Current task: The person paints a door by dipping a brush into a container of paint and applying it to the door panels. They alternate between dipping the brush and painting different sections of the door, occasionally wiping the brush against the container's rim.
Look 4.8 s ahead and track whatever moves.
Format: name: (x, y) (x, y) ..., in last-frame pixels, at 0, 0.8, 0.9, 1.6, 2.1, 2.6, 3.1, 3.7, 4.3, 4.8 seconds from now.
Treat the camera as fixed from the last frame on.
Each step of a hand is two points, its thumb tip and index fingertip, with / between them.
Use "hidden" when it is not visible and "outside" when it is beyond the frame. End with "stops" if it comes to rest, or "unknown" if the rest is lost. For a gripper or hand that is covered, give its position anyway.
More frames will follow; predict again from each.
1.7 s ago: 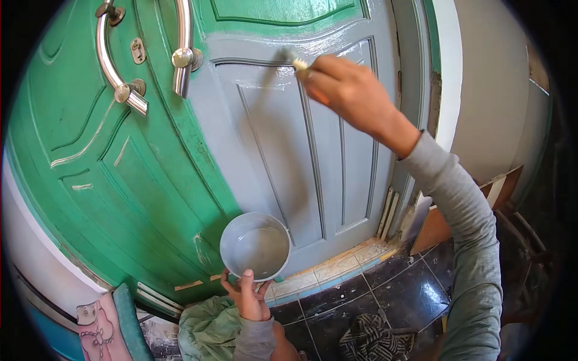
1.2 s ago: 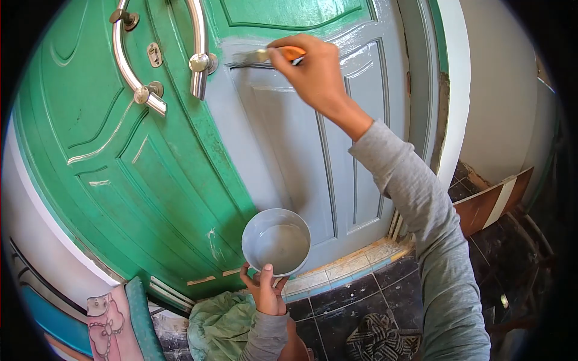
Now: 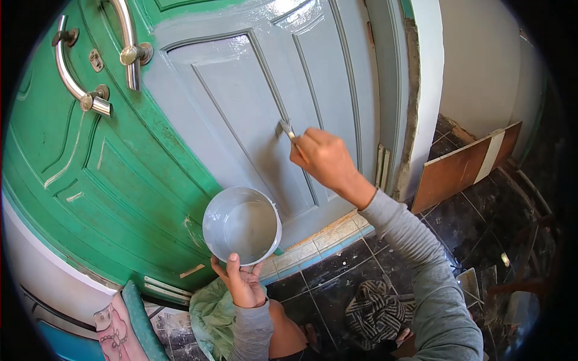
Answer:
gray paint container: (241, 227) (277, 225) (276, 224) (278, 227) (277, 226) (271, 223) (258, 220) (250, 220) stops
orange-handled paintbrush: (294, 139) (299, 219) (299, 217) (310, 219) (301, 224) (317, 202) (339, 144) (255, 78) (251, 85) (240, 58)
left hand: (232, 255)/(215, 248) (286, 255)/(228, 238) (285, 254)/(228, 237) (292, 256)/(233, 235) (289, 256)/(230, 236) (277, 251)/(226, 239) (251, 247)/(224, 242) (243, 247)/(219, 240) (240, 249)/(219, 241) (238, 252)/(217, 242)
right hand: (296, 146)/(306, 148) (313, 225)/(308, 220) (313, 223)/(308, 218) (323, 222)/(314, 217) (312, 226)/(305, 221) (328, 190)/(326, 189) (355, 133)/(348, 138) (264, 80)/(261, 76) (252, 80)/(255, 76) (245, 65)/(255, 62)

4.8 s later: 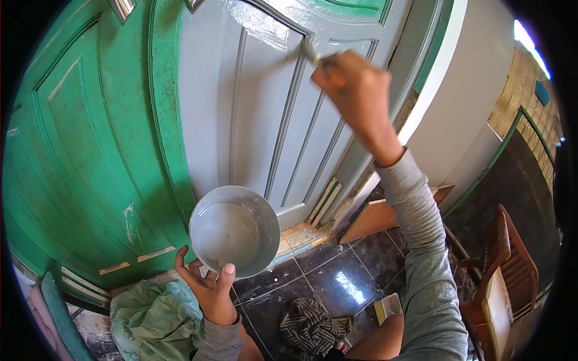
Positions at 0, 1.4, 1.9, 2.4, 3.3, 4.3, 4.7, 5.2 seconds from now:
gray paint container: (235, 232) (272, 256) (302, 244) (307, 253) (304, 253) (280, 234) (258, 232) (254, 231)
orange-handled paintbrush: (320, 61) (324, 238) (329, 241) (342, 244) (326, 252) (333, 217) (315, 184) (321, 173)
left hand: (228, 266)/(184, 248) (260, 267)/(239, 246) (299, 255)/(275, 230) (304, 263)/(281, 237) (301, 264)/(274, 241) (276, 246)/(249, 232) (252, 248)/(231, 231) (250, 250)/(224, 231)
right hand: (319, 70)/(333, 75) (332, 239)/(329, 238) (334, 249)/(332, 240) (348, 250)/(347, 241) (332, 254)/(332, 248) (344, 220)/(340, 219) (316, 188)/(322, 191) (317, 180)/(327, 183)

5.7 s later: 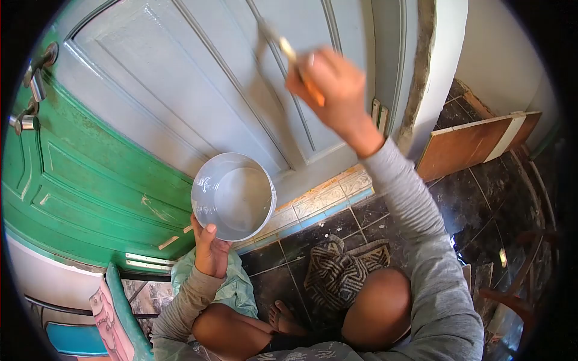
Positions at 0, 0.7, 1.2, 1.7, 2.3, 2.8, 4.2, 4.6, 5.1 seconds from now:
gray paint container: (233, 197) (226, 197) (229, 196) (270, 199) (283, 204) (272, 185) (245, 181) (241, 182) (230, 186)
orange-handled paintbrush: (291, 56) (291, 123) (283, 92) (309, 210) (297, 207) (349, 183) outside (272, 53) (292, 121)
left hand: (211, 226)/(204, 204) (202, 227)/(197, 202) (208, 228)/(198, 204) (258, 231)/(216, 192) (271, 231)/(233, 192) (257, 211)/(229, 192) (225, 210)/(209, 193) (223, 210)/(207, 194) (211, 214)/(198, 196)
right hand: (294, 79)/(305, 76) (300, 144)/(299, 139) (292, 116)/(297, 108) (324, 221)/(319, 209) (309, 211)/(304, 202) (364, 178)/(369, 180) outside (271, 51)/(289, 39) (299, 138)/(293, 131)

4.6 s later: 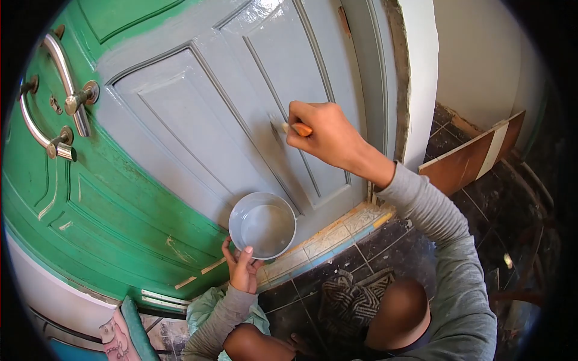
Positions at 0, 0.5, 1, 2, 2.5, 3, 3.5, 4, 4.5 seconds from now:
gray paint container: (262, 226) (253, 229) (245, 229) (234, 239) (235, 237) (232, 239) (235, 237) stops
orange-handled paintbrush: (290, 128) (302, 175) (307, 186) (314, 204) (305, 165) (315, 199) (334, 212) (335, 209) (332, 204)
left hand: (249, 248)/(232, 236) (239, 252)/(224, 238) (232, 254)/(220, 239) (215, 264)/(213, 248) (216, 262)/(216, 245) (212, 262)/(214, 247) (217, 259)/(219, 244) stops
right hand: (289, 126)/(301, 118) (308, 188)/(304, 183) (283, 125)/(272, 115) (321, 221)/(319, 216) (316, 172)/(314, 169) (324, 216)/(321, 212) (336, 215)/(339, 213) (336, 210)/(341, 209) (331, 209)/(337, 206)

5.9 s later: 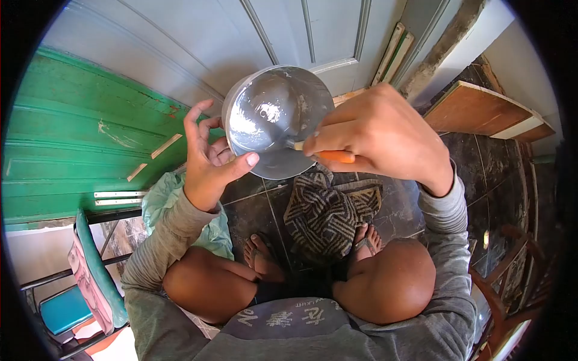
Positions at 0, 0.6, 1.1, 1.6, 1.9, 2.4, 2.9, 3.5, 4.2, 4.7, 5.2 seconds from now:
gray paint container: (278, 122) (270, 112) (258, 101) (234, 97) (225, 100) (223, 98) (226, 95) (227, 97) (228, 93) (232, 94) (236, 92)
orange-handled paintbrush: (309, 149) (352, 128) (362, 125) (346, 76) (355, 63) (345, 63) (348, 80) (360, 75) (355, 78) (370, 82) (378, 40)
left hand: (253, 156)/(209, 101) (244, 139)/(210, 109) (233, 128)/(204, 108) (208, 128)/(188, 109) (202, 129)/(184, 110) (195, 125)/(187, 106) (199, 121)/(190, 103) (198, 120)/(195, 103) (200, 117)/(198, 101) (204, 117)/(202, 100) (206, 115)/(203, 98)
right hand: (327, 151)/(321, 143) (371, 124)/(376, 125) (381, 125)/(387, 128) (354, 84)/(358, 89) (361, 70)/(365, 78) (351, 73)/(356, 79) (355, 82)/(358, 89) (364, 76)/(367, 83) (359, 79)/(362, 86) (373, 82)/(376, 89) (383, 42)/(387, 49)

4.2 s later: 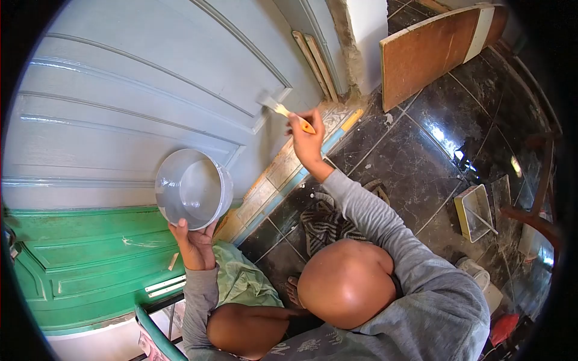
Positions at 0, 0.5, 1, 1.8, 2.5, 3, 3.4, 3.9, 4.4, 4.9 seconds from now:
gray paint container: (193, 189) (196, 188) (198, 186) (198, 183) (237, 173) (249, 167) (230, 157) (212, 152) (195, 160) (197, 161)
orange-handled paintbrush: (286, 113) (301, 107) (267, 75) (307, 104) (285, 122) (263, 187) (292, 111) (286, 87) outside outside
left hand: (179, 220)/(179, 202) (181, 218)/(181, 201) (182, 216)/(180, 199) (183, 212)/(184, 194) (226, 208)/(197, 188) (241, 200)/(205, 175) (219, 195)/(191, 177) (199, 191)/(183, 179) (183, 199)/(172, 185) (186, 199)/(173, 185)
right hand: (290, 111)/(297, 114) (303, 105)/(310, 109) (273, 73)/(282, 76) (307, 97)/(315, 100) (295, 119)/(300, 109) (278, 188)/(270, 180) (309, 92)/(313, 97) (311, 70)/(316, 74) outside outside

